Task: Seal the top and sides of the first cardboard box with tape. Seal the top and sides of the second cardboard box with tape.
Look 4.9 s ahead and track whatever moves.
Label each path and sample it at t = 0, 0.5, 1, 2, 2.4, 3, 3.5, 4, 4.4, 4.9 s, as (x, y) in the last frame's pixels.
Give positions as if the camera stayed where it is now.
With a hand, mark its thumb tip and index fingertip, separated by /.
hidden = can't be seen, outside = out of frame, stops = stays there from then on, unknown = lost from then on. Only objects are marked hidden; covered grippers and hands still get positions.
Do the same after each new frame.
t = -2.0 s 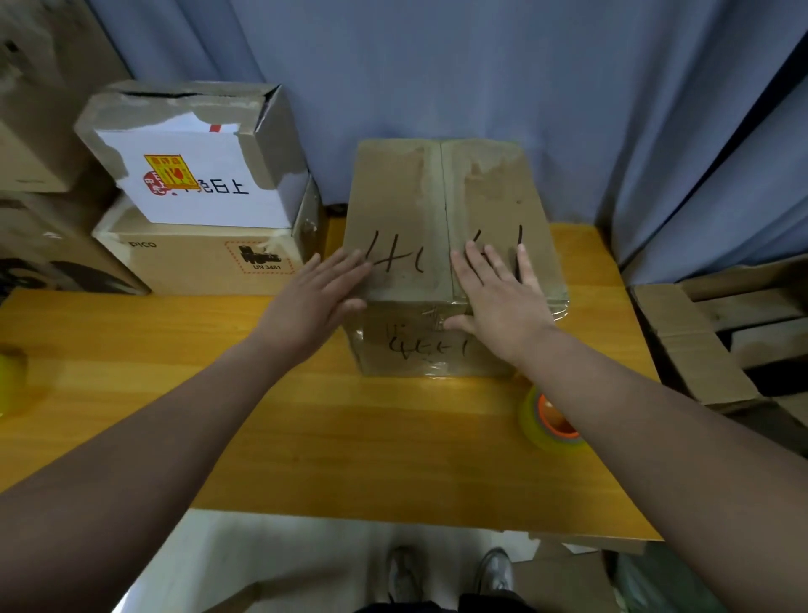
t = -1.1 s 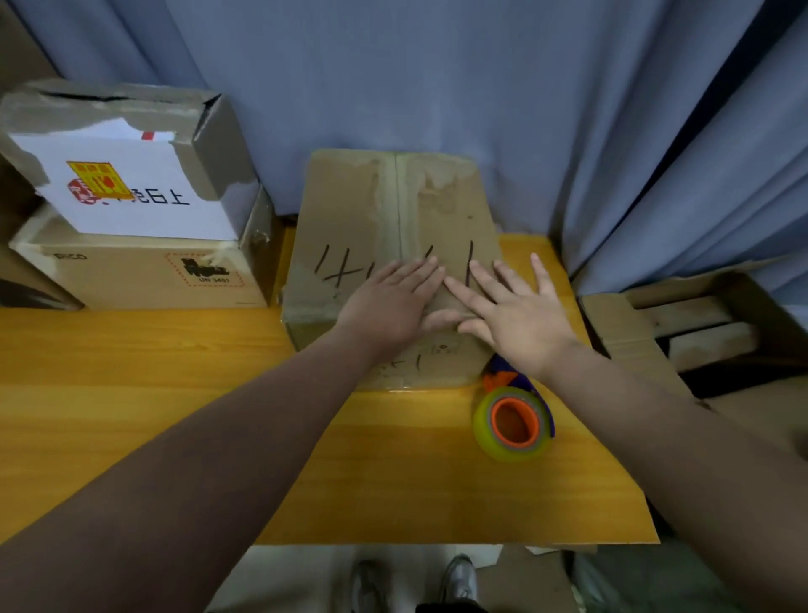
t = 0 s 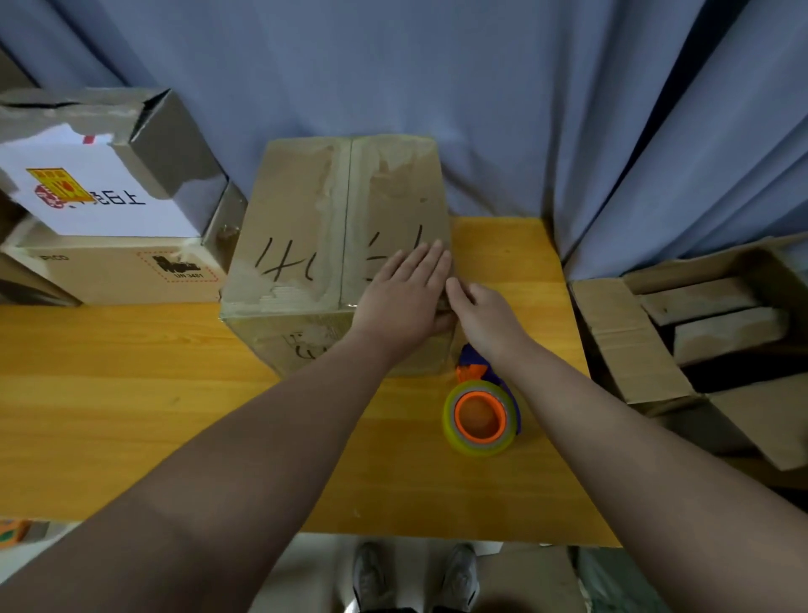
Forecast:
large brown cardboard box with handwriting: (343, 250) (343, 250) (343, 250) (379, 261) (389, 258) (452, 236) (475, 221) stops
blue and orange tape dispenser with tape roll: (481, 404) (481, 404) (471, 403) (506, 421) stops
left hand: (461, 299)/(450, 239) (326, 312)/(313, 254) (219, 341)/(245, 271) (339, 313)/(348, 262) (266, 268)/(246, 229) (361, 249)/(331, 220) (327, 231)/(308, 209) (2, 139)/outside (14, 112)/outside outside
right hand: (448, 279)/(435, 288) (452, 278)/(451, 273) (435, 421)/(459, 374) (452, 283)/(487, 259) (490, 243)/(512, 236) (529, 233)/(555, 216) (387, 246)/(376, 218) (129, 169)/(143, 126) (104, 120)/(145, 87) (163, 156)/(203, 169)

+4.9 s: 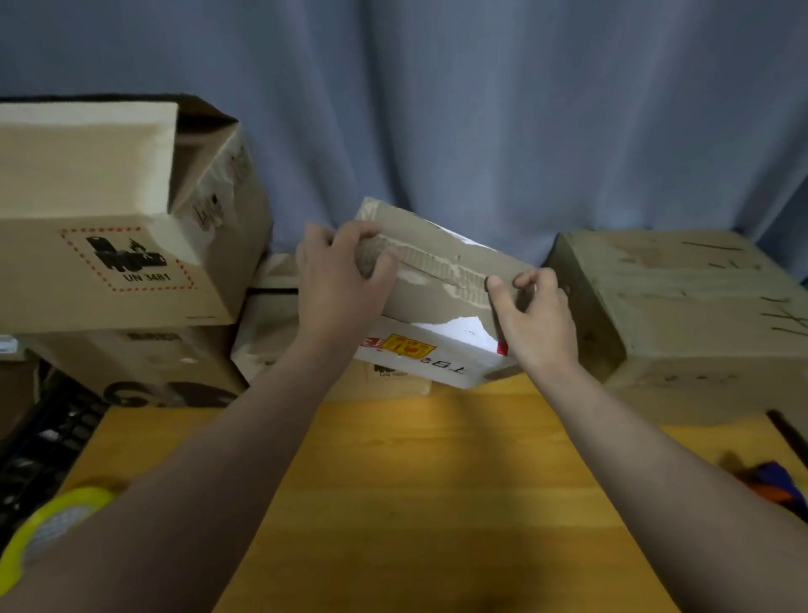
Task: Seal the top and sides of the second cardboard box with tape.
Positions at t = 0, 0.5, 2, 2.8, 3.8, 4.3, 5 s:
small white and brown box with yellow sticker: (436, 297) (566, 452) (646, 467) stops
blue and orange tape dispenser with tape roll: (773, 490) (773, 490) outside (690, 413) (731, 396) (722, 436) (693, 440)
left hand: (389, 241)/(374, 222) (560, 390)/(531, 373) (757, 514)/(689, 417) (636, 373)/(624, 394) (629, 354)/(619, 381) (528, 427)/(529, 449) (541, 434)/(521, 468)
right hand: (496, 277)/(515, 286) (631, 418)/(632, 417) outside (699, 422)/(681, 360) (700, 396)/(672, 325) (696, 431)/(640, 381) (677, 434)/(617, 392)

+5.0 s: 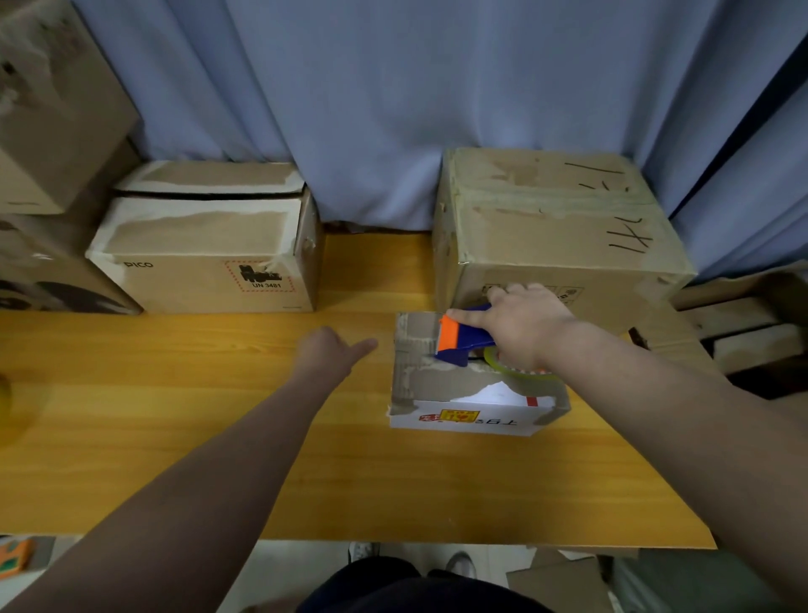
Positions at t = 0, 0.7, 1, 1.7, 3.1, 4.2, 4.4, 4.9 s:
small white and brown box with yellow sticker: (473, 377) (473, 377) (473, 377) (476, 377) (427, 368) (399, 362) (397, 361) (393, 359)
blue and orange tape dispenser with tape roll: (495, 341) (495, 340) (496, 339) (500, 340) (527, 347) (532, 342) (560, 351) (553, 357)
left hand: (374, 338)/(344, 365) (389, 349)/(356, 383) (389, 346)/(351, 362) (397, 321)/(423, 352) (392, 403)/(395, 303) (417, 400)/(428, 300) (419, 402)/(424, 301) (491, 403)/(481, 327)
right hand: (487, 338)/(442, 298) (480, 336)/(439, 302) (483, 337)/(439, 302) (485, 340)/(442, 300) (494, 350)/(468, 308) (502, 352)/(475, 299) (528, 356)/(502, 310) (522, 359)/(497, 314)

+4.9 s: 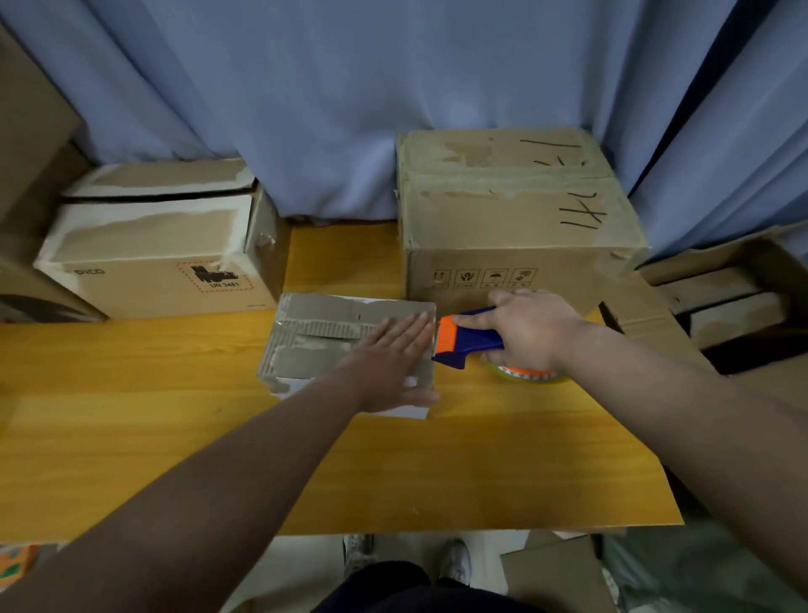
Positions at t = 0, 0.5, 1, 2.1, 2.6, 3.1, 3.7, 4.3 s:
small white and brown box with yellow sticker: (350, 351) (353, 356) (355, 353) (346, 354) (340, 347) (335, 347) (332, 348) (332, 341)
blue and orange tape dispenser with tape roll: (495, 341) (496, 348) (567, 352) (550, 392) (511, 416) (512, 401) stops
left hand: (442, 391)/(433, 314) (450, 392)/(425, 308) (445, 374)/(432, 301) (422, 353)/(413, 308) (380, 385)/(380, 336) (385, 388)/(382, 339) (376, 404)/(378, 338) (388, 373)/(382, 326)
right hand: (470, 344)/(445, 300) (474, 349)/(448, 304) (552, 364)/(529, 312) (522, 379)/(525, 365) (516, 387)/(519, 405) (387, 376)/(390, 384) (391, 400)/(406, 404) (379, 386)/(391, 389)

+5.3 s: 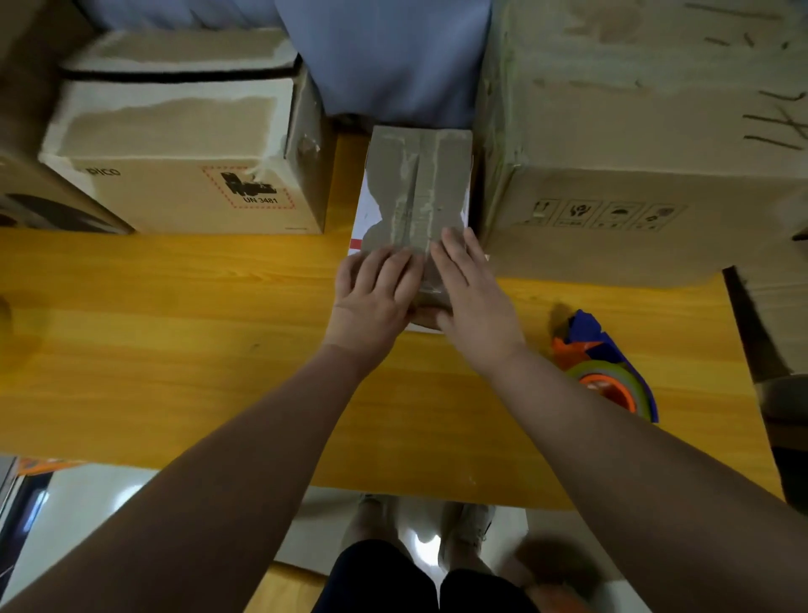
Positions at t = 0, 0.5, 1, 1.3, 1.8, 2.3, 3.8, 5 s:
small white and brown box with yellow sticker: (412, 225) (405, 231) (407, 233) (403, 242) stops
blue and orange tape dispenser with tape roll: (605, 377) (605, 377) (605, 377) (599, 392) (564, 395) (546, 342) (449, 300) (423, 290)
left hand: (407, 307)/(408, 257) (418, 308)/(420, 248) (423, 296)/(440, 241) (513, 338)/(529, 305) (484, 353)/(478, 327) (544, 292)/(517, 315) (316, 275)/(284, 300) (318, 283)/(282, 309)
right hand: (433, 306)/(434, 233) (435, 303)/(423, 243) (439, 296)/(441, 241) (603, 360)/(623, 302) (571, 380)/(585, 344) (538, 362)/(547, 298) (449, 288)/(383, 227) (422, 276)/(360, 221)

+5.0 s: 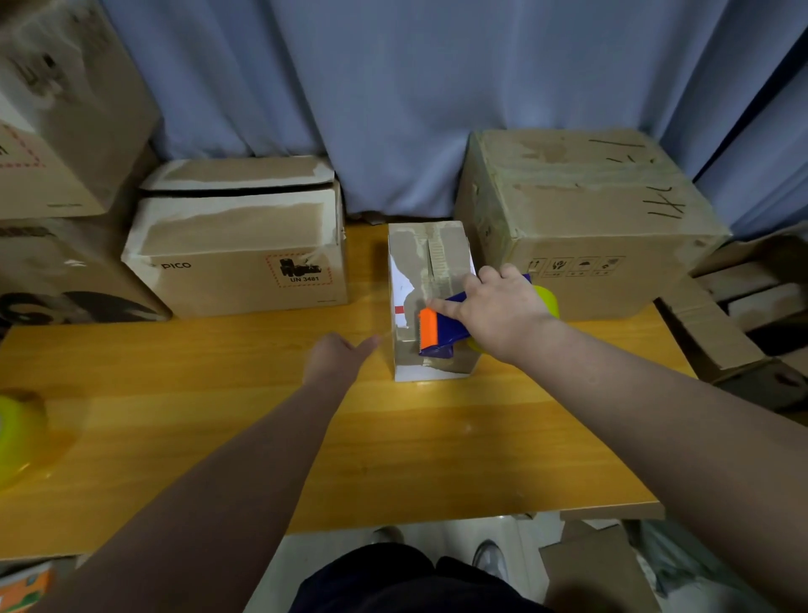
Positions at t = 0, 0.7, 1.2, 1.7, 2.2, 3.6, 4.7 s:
blue and orange tape dispenser with tape roll: (480, 322) (484, 320) (486, 325) (486, 323) (482, 318) (549, 326) (541, 328)
left hand: (375, 335)/(350, 359) (371, 335)/(324, 337) (377, 336)/(392, 337) (384, 351)/(396, 298) (410, 360)/(415, 294) (402, 355)/(409, 309) (457, 358)/(455, 309)
right hand: (470, 315)/(420, 280) (475, 322)/(427, 282) (471, 323)/(427, 284) (471, 316)/(426, 280) (469, 320)/(424, 278) (520, 323)/(472, 295) (515, 335)/(471, 297)

